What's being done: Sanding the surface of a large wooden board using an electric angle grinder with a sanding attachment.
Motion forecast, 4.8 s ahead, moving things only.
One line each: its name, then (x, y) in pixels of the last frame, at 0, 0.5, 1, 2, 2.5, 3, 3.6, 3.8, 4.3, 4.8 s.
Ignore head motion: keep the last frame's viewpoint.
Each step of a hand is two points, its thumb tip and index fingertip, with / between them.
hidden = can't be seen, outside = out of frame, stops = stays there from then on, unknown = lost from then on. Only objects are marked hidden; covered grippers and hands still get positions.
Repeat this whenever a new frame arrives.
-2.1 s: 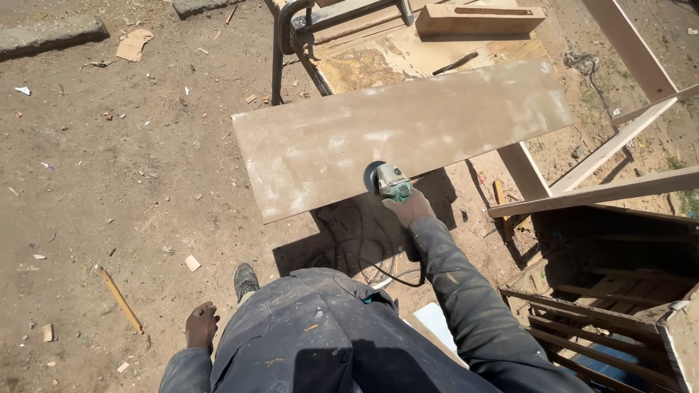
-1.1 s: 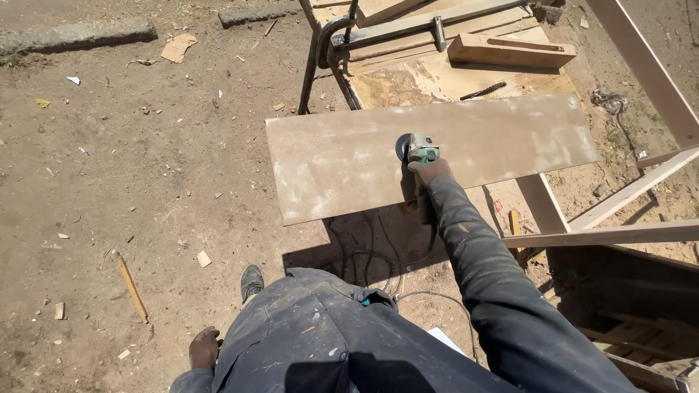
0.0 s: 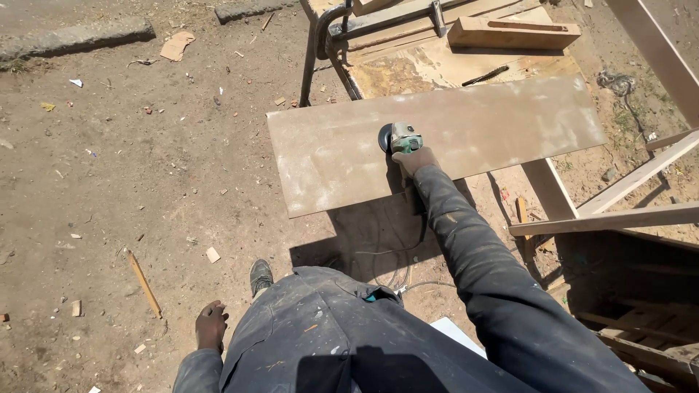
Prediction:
green and grey angle grinder: (403, 140) (342, 157) (431, 165) (417, 112) (401, 99) (495, 98) (504, 132) (531, 134) (481, 157) (534, 148)
large wooden board: (437, 141) (437, 141) (437, 141) (437, 141) (421, 140) (433, 132) (462, 124) (455, 133) (438, 142) (436, 143)
left hand: (221, 307)/(223, 304) (227, 328)/(231, 328) (234, 310)/(235, 309) (280, 209)/(287, 214) (287, 207)/(281, 209) (288, 197)/(284, 201) (321, 199)/(321, 218) (309, 210)/(308, 227) (303, 215)/(290, 226) (304, 215)/(292, 227)
right hand: (393, 158)/(405, 162) (342, 179)/(347, 179) (419, 183)/(432, 189) (411, 129)/(422, 131) (394, 115)/(408, 118) (479, 110)/(491, 117) (508, 146)/(505, 146) (525, 147)/(527, 152) (479, 173)/(485, 172) (518, 160)/(530, 166)

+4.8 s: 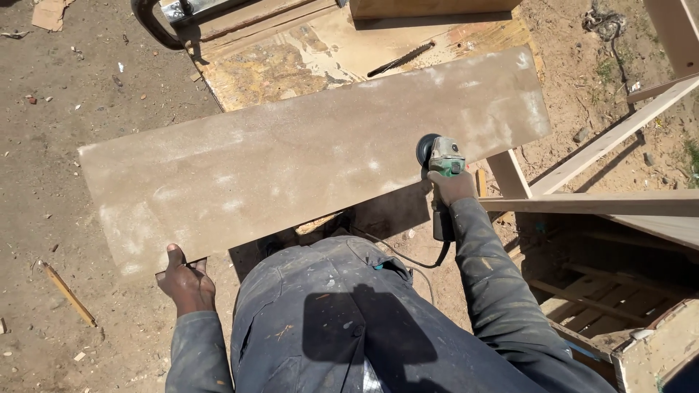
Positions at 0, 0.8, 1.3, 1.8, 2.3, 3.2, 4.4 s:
green and grey angle grinder: (444, 158) (445, 172) (446, 186) (400, 201) (455, 179) (476, 156) (495, 84)
large wooden board: (325, 157) (329, 159) (325, 156) (317, 160) (321, 159) (310, 165) (372, 126)
left hand: (172, 251)/(164, 263) (168, 251)/(161, 261) (165, 252)/(161, 261) (166, 248)/(163, 261) (163, 252)/(165, 262) (147, 246)/(123, 292) (311, 148)/(277, 140)
right hand: (424, 176)/(443, 177) (426, 192)/(443, 191) (428, 207)/(441, 205) (389, 225)/(403, 215) (433, 199)/(456, 198) (461, 173)/(470, 179) (484, 102)/(491, 106)

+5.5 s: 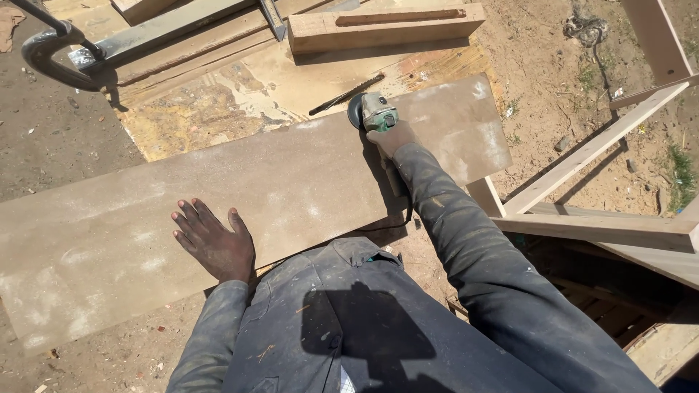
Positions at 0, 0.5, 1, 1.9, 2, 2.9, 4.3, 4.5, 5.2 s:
green and grey angle grinder: (377, 114) (377, 119) (357, 123) (329, 137) (358, 132) (457, 97) (500, 90) (481, 108) (503, 104)
large wooden board: (268, 199) (259, 203) (257, 206) (261, 205) (261, 205) (308, 186) stops
left hand: (234, 209)/(197, 203) (232, 211)/(196, 204) (230, 211)/(195, 204) (232, 214)/(196, 204) (232, 213)/(196, 203) (240, 206)/(206, 195) (243, 206)/(213, 196) stops
right hand: (367, 138)/(386, 130) (367, 144)/(385, 138) (348, 150)/(365, 143) (325, 166)/(340, 157) (350, 159)/(367, 152) (452, 114)/(457, 120) (487, 109)/(495, 116) (476, 126)/(481, 131) (493, 123)/(497, 128)

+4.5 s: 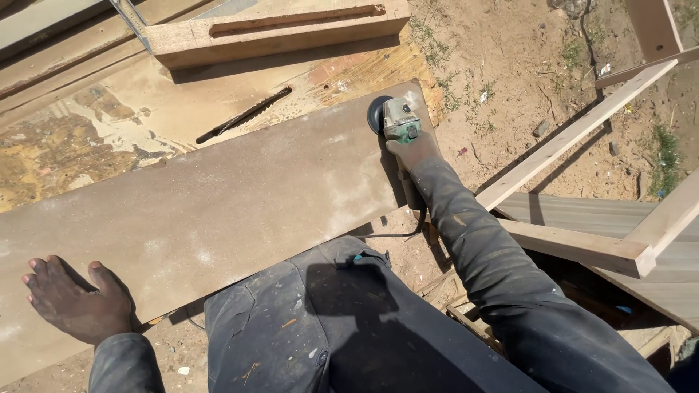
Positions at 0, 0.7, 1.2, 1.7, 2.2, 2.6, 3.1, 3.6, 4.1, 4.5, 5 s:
green and grey angle grinder: (400, 121) (426, 116) (421, 111) (417, 109) (425, 113) (344, 150) (370, 146) (356, 172) (364, 181) (405, 168) (384, 184)
large wooden board: (197, 221) (192, 222) (184, 223) (180, 230) (184, 223) (192, 221) (189, 224) (197, 220) stops
right hand: (393, 144)/(403, 146) (414, 138)/(423, 142) (409, 135)/(417, 138) (404, 133)/(412, 140) (411, 135)/(417, 140) (345, 175)/(349, 175) (362, 170)/(369, 176) (354, 197)/(357, 197) (364, 205)/(367, 203) (394, 191)/(400, 199) (381, 207)/(388, 211)

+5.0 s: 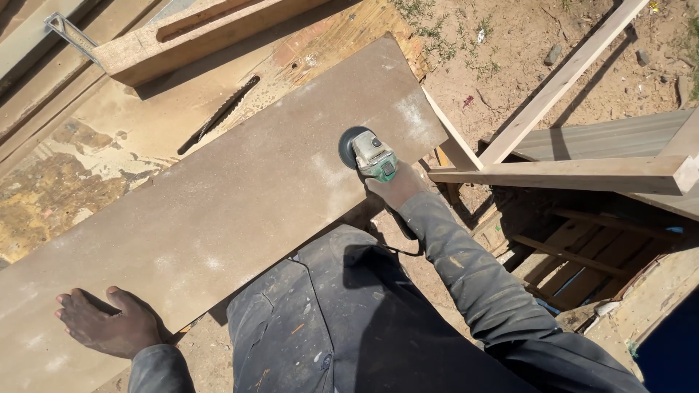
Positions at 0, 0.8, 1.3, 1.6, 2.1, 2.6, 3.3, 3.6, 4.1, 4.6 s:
green and grey angle grinder: (372, 156) (397, 148) (377, 174) (417, 156) (345, 207) (364, 209) (373, 201) (368, 220) (356, 217) (393, 171)
large wooden board: (200, 226) (202, 228) (196, 228) (181, 234) (164, 255) (179, 249) (185, 246) (186, 247) (181, 248) (179, 251)
left hand: (110, 291)/(73, 292) (106, 291)/(73, 291) (105, 295)/(71, 294) (107, 296)/(74, 292) (119, 298)/(95, 287) stops
right hand: (373, 181)/(383, 183) (394, 174)/(400, 174) (374, 199)/(382, 199) (400, 180)/(414, 182) (332, 233)/(354, 220) (362, 234)/(368, 233) (369, 225)/(376, 223) (366, 243)/(372, 241) (354, 242)/(362, 237) (385, 199)/(398, 196)

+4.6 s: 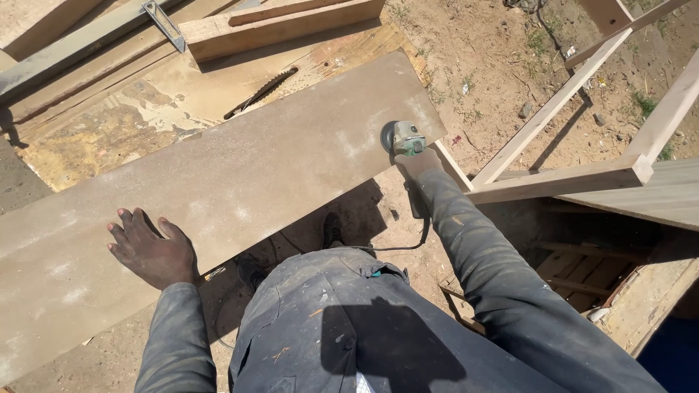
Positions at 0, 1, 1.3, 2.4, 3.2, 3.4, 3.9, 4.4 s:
green and grey angle grinder: (406, 141) (349, 143) (406, 121) (430, 112) (413, 138) (401, 138) (410, 135) (418, 126)
large wooden board: (218, 189) (222, 188) (222, 189) (231, 181) (234, 180) (233, 180) (238, 178) (244, 176)
left hand: (160, 222)/(139, 211) (161, 221)/(140, 211) (162, 222)/(142, 211) (180, 216)/(140, 205) (182, 215)/(141, 205) (189, 217)/(143, 206) (261, 235)/(218, 215) (271, 242)/(224, 212)
right hand: (399, 163)/(409, 166) (350, 164)/(357, 163) (391, 140)/(405, 143) (418, 131)/(428, 134) (410, 157)/(415, 161) (398, 158)/(403, 161) (406, 155)/(414, 159) (413, 147)/(419, 151)

